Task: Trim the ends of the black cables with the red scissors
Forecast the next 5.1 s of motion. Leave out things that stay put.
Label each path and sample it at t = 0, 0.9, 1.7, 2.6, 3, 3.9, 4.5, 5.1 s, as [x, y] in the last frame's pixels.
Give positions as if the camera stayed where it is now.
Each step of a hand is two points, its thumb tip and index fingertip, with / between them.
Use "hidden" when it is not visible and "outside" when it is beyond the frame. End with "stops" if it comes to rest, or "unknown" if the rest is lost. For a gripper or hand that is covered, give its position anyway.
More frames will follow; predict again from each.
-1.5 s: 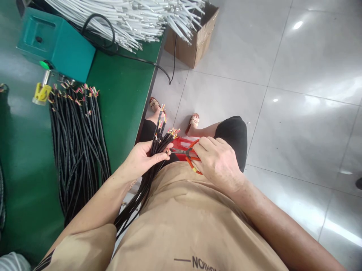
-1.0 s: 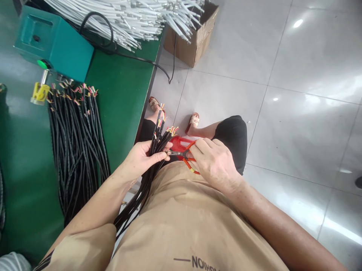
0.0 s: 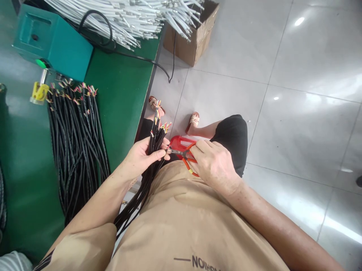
red scissors: [185, 154] [185, 156] [183, 154] [184, 143] [183, 144] [181, 153] stops
right hand: [190, 152]/[196, 156] [194, 155]/[195, 159] [183, 154]/[186, 157] [174, 150]/[171, 153] [171, 148]/[172, 154] [182, 153]/[183, 152] [186, 150]/[189, 155] [186, 150]/[189, 153]

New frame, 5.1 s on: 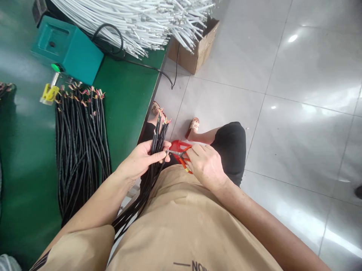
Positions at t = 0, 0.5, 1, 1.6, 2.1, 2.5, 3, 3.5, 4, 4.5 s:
red scissors: [182, 154] [182, 155] [183, 155] [193, 130] [183, 131] [183, 136] [185, 135] [182, 136] [182, 134] [177, 132]
left hand: [167, 153]/[169, 146] [167, 153]/[170, 146] [168, 153]/[170, 147] [168, 148]/[171, 144] [167, 143]/[169, 142] [168, 146]/[161, 145] [170, 147]/[162, 146] [167, 145]/[160, 142] [169, 148]/[163, 146] [167, 145]/[169, 136]
right hand: [186, 154]/[189, 157] [187, 154]/[192, 159] [189, 152]/[193, 158] [178, 128]/[178, 131] [168, 134]/[174, 135] [167, 138]/[168, 140] [169, 136]/[170, 135] [168, 140]/[167, 140] [168, 136]/[170, 142] [163, 134]/[168, 132]

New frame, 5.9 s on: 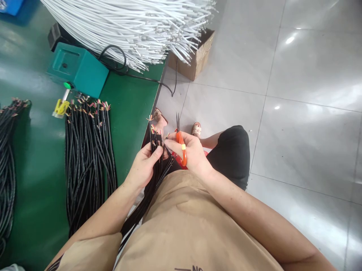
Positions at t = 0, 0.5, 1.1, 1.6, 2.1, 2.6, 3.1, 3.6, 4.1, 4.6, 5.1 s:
bundle of black cables: [154, 179] [154, 179] [151, 181] [151, 182] [152, 180] [152, 180] [153, 180] [153, 180] [151, 183] stops
red scissors: [180, 138] [178, 140] [179, 148] [182, 148] [181, 150] [184, 141] [177, 136] [175, 141] [186, 139] stops
left hand: [163, 146]/[165, 147] [164, 148]/[163, 146] [164, 149]/[158, 147] [166, 152]/[159, 151] [166, 151]/[158, 151] [167, 152]/[159, 149] [163, 149]/[168, 144] [160, 144]/[164, 141] [164, 151]/[157, 149] [167, 153]/[162, 135] [166, 153]/[166, 139]
right hand: [164, 140]/[167, 140] [162, 143]/[165, 144] [185, 145]/[186, 148] [187, 144]/[190, 150] [184, 147]/[189, 155] [170, 144]/[171, 147] [163, 136]/[164, 135] [164, 143]/[167, 145] [171, 140]/[169, 140] [168, 142]/[171, 147] [173, 142]/[174, 147]

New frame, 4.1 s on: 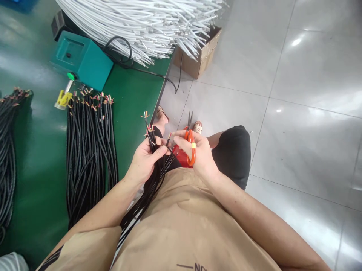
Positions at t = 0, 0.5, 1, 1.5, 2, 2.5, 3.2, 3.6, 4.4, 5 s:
red scissors: [190, 136] [187, 138] [189, 139] [183, 140] [182, 148] [184, 148] [191, 141] [184, 142] stops
left hand: [167, 147]/[160, 145] [170, 150]/[166, 132] [169, 150]/[170, 136] [170, 151]/[170, 138] [169, 149]/[170, 138] [170, 151]/[173, 141] [170, 149]/[172, 138] [171, 152]/[169, 135] [170, 153]/[168, 134] [171, 152]/[169, 142]
right hand: [175, 137]/[173, 137] [172, 139]/[175, 144] [177, 138]/[178, 143] [175, 143]/[174, 145] [183, 148]/[186, 150] [185, 148]/[190, 151] [179, 143]/[182, 148] [174, 150]/[170, 145] [174, 142]/[174, 149] [173, 142]/[178, 151]

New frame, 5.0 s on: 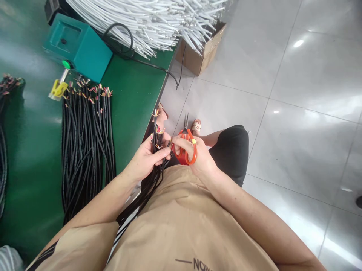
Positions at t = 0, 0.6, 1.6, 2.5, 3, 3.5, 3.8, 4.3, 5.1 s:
red scissors: [186, 138] [182, 150] [185, 150] [183, 149] [183, 150] [188, 146] [190, 141] [188, 153] [185, 150]
left hand: [171, 149]/[169, 139] [172, 150]/[173, 134] [172, 151]/[173, 136] [172, 151]/[171, 134] [172, 150]/[172, 137] [171, 147]/[169, 132] [174, 150]/[173, 134] [173, 150]/[175, 141] [173, 149]/[175, 136]
right hand: [174, 139]/[179, 148] [184, 153]/[187, 156] [190, 151]/[194, 154] [186, 150]/[190, 153] [187, 154]/[194, 157] [175, 147]/[175, 144] [175, 139]/[179, 151] [187, 155]/[192, 163] [192, 150]/[193, 154]

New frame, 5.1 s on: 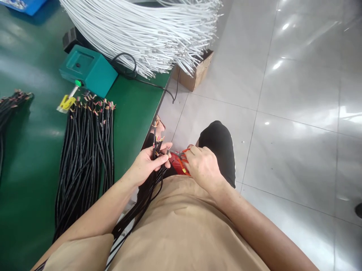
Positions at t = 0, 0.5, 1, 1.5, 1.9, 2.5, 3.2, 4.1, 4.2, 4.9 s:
red scissors: [181, 157] [171, 156] [186, 143] [187, 144] [187, 144] [184, 146] [177, 157] stops
left hand: [170, 156]/[171, 144] [172, 158]/[172, 142] [170, 156]/[162, 154] [168, 153]/[161, 153] [169, 154]/[163, 151] [170, 156]/[173, 144] [170, 155]/[170, 145] stops
right hand: [187, 157]/[189, 161] [166, 154]/[169, 157] [174, 145]/[176, 150] [174, 145]/[179, 153] [174, 144]/[173, 150] [173, 145]/[177, 157] [178, 158]/[181, 159] [182, 159]/[185, 163] stops

